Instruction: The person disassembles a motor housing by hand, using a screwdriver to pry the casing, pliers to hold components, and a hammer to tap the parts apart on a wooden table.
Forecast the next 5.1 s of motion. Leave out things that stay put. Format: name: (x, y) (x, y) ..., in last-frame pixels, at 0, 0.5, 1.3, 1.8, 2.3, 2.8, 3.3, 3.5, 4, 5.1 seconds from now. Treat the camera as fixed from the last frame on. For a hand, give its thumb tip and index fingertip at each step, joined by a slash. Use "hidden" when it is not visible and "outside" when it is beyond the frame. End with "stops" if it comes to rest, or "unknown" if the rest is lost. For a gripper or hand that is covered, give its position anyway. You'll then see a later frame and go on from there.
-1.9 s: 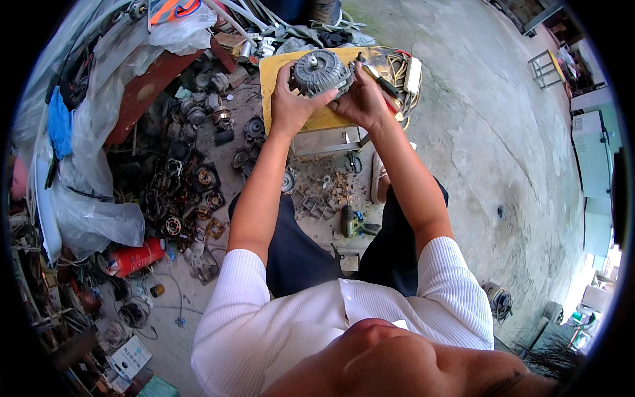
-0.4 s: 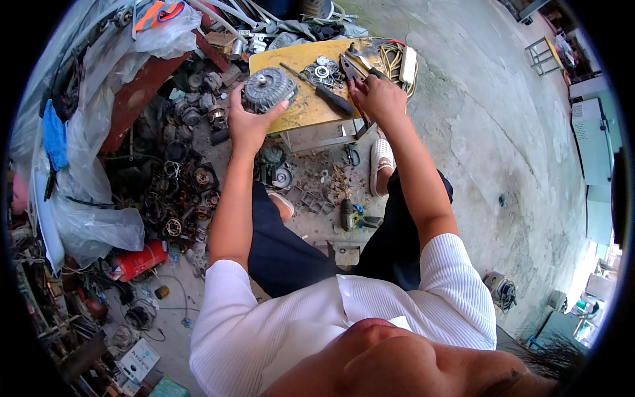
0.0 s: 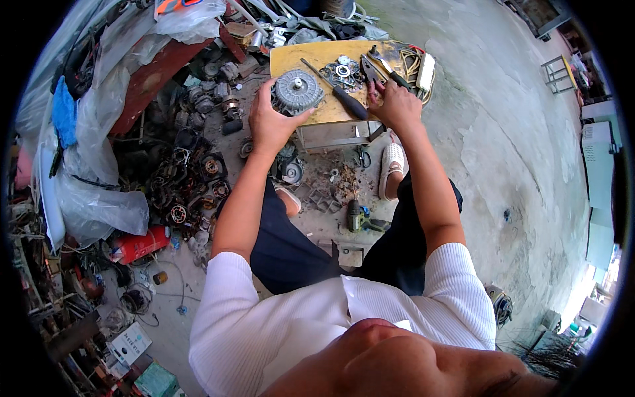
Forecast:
gray finned metal motor: (296, 93) (300, 93) (296, 81) (293, 80) (294, 76) (284, 83) (292, 77) (295, 77) (292, 78) (280, 81)
red-handled pliers: (372, 77) (368, 60) (340, 56) (379, 52) (334, 67) (311, 84) (353, 51) (325, 82) (327, 68) (319, 77)
left hand: (308, 109)/(277, 79) (309, 110)/(282, 78) (311, 97)/(281, 65) (309, 96)/(278, 65) (311, 92)/(278, 61) (306, 93)/(273, 62) (307, 94)/(276, 63) (311, 90)/(279, 61) (306, 94)/(276, 64) (297, 90)/(265, 63)
right hand: (372, 88)/(389, 93) (373, 82)/(373, 79) (340, 108)/(356, 56) (353, 86)/(397, 42) (329, 109)/(340, 59) (329, 117)/(331, 68) (342, 94)/(370, 40) (334, 108)/(344, 64) (329, 111)/(340, 62) (342, 107)/(334, 64)

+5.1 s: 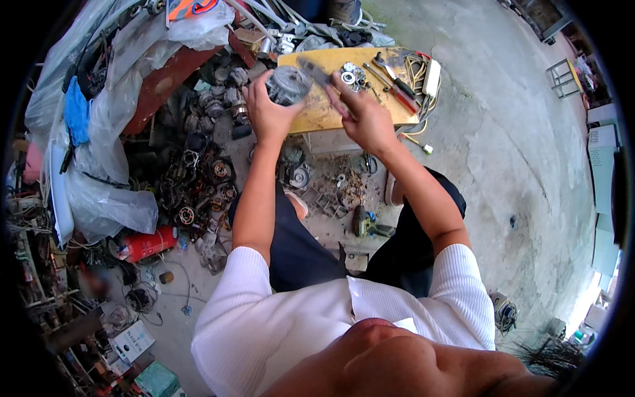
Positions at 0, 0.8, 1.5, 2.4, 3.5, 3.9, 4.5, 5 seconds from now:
gray finned metal motor: (288, 86) (280, 83) (303, 97) stops
red-handled pliers: (325, 83) (349, 71) (328, 97) (328, 118) (362, 68) (353, 64) (331, 119) (340, 99)
left hand: (304, 96)/(273, 69) (295, 95)/(268, 69) (315, 111)/(301, 76) (302, 123)/(294, 79) (305, 122)/(291, 81) (305, 123)/(291, 81) (304, 121)/(291, 78) (303, 125)/(288, 83)
right hand: (347, 113)/(340, 71) (357, 109)/(362, 63) (329, 135)/(329, 95) (329, 145)/(332, 112) (351, 98)/(352, 81) (343, 93)/(342, 82) (333, 129)/(333, 127) (342, 122)/(336, 142)

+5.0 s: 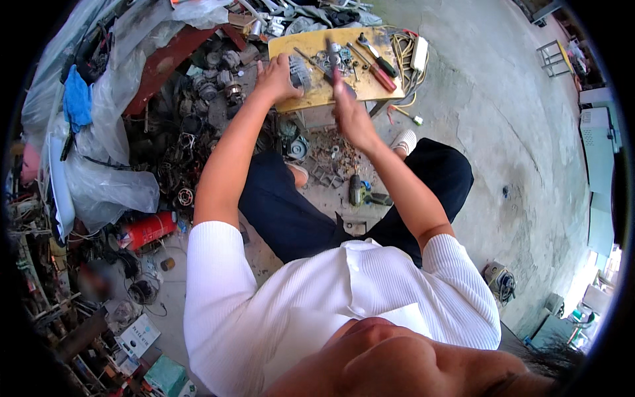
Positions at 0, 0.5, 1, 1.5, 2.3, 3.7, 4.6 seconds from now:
gray finned metal motor: (298, 72) (298, 73) (295, 74) (289, 86) (292, 79) (300, 79) (292, 74)
red-handled pliers: (334, 67) (349, 73) (348, 107) (358, 118) (344, 94) (335, 88) (378, 57)
left hand: (299, 96)/(284, 58) (299, 95)/(284, 56) (298, 93)/(280, 56) (303, 99)/(274, 69) (313, 90)/(269, 65) (322, 93)/(282, 60) (304, 74)/(282, 67)
right hand: (338, 87)/(333, 108) (335, 96)/(337, 103) (334, 129)/(337, 122) (349, 136)/(342, 138) (367, 118)/(372, 84) (353, 106)/(359, 87) (381, 81)/(395, 66)

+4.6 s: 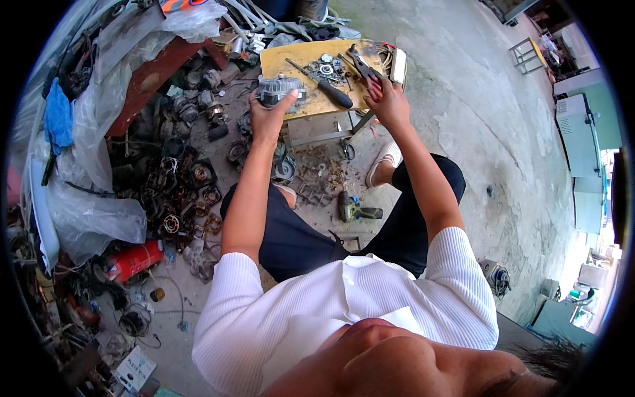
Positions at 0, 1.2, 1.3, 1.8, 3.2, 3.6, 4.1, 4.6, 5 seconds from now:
gray finned metal motor: (281, 92) (288, 95) (286, 97) (282, 104) (280, 100) (282, 102) (285, 100) (286, 100) (283, 107)
red-handled pliers: (366, 72) (357, 90) stops
black-handled screwdriver: (322, 85) (339, 82) (351, 110) (345, 134) (314, 122) (334, 115) (328, 93) (304, 79) (306, 83)
left hand: (293, 93)/(269, 85) (299, 113)/(274, 78) (296, 115)/(270, 80) (288, 122)/(266, 82) (292, 116)/(263, 85) (292, 117)/(263, 86) (295, 115)/(265, 83) (294, 121)/(266, 83) (269, 90)/(242, 74)
right hand: (367, 95)/(380, 80) (336, 106)/(344, 97) (345, 125)/(346, 115) (335, 148)/(326, 133) (306, 143)/(308, 122) (325, 137)/(329, 113) (330, 115)/(328, 91) (307, 102)/(305, 81) (311, 97)/(309, 78)

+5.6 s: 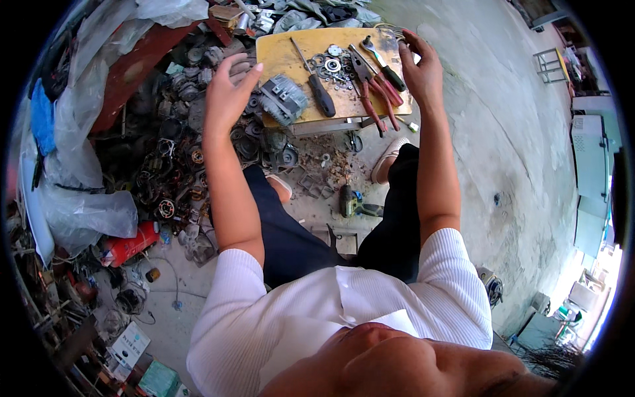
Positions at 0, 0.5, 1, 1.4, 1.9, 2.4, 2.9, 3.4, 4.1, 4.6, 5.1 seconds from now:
red-handled screwdriver: (378, 76) (378, 76) (373, 71) (379, 56) (350, 67) (352, 77) (347, 69) (344, 68) (345, 69) (345, 65) (342, 63)
left hand: (259, 65)/(244, 57) (251, 86)/(248, 60) (277, 127)/(284, 74) (291, 114)/(272, 72) (291, 117)/(274, 66) (288, 117)/(270, 69) (286, 119)/(271, 70) (284, 116)/(269, 71) (286, 118)/(269, 71) (286, 117)/(269, 70) (281, 114)/(267, 72)
right hand: (402, 45)/(405, 34) (384, 78)/(394, 83) (377, 72)/(389, 74) (381, 61)/(391, 67) (371, 72)/(358, 71) (371, 76)/(359, 74) (383, 56)/(367, 66) (381, 62)/(371, 57) (383, 64)/(376, 60) (386, 61)/(379, 56) (384, 59)/(381, 51)

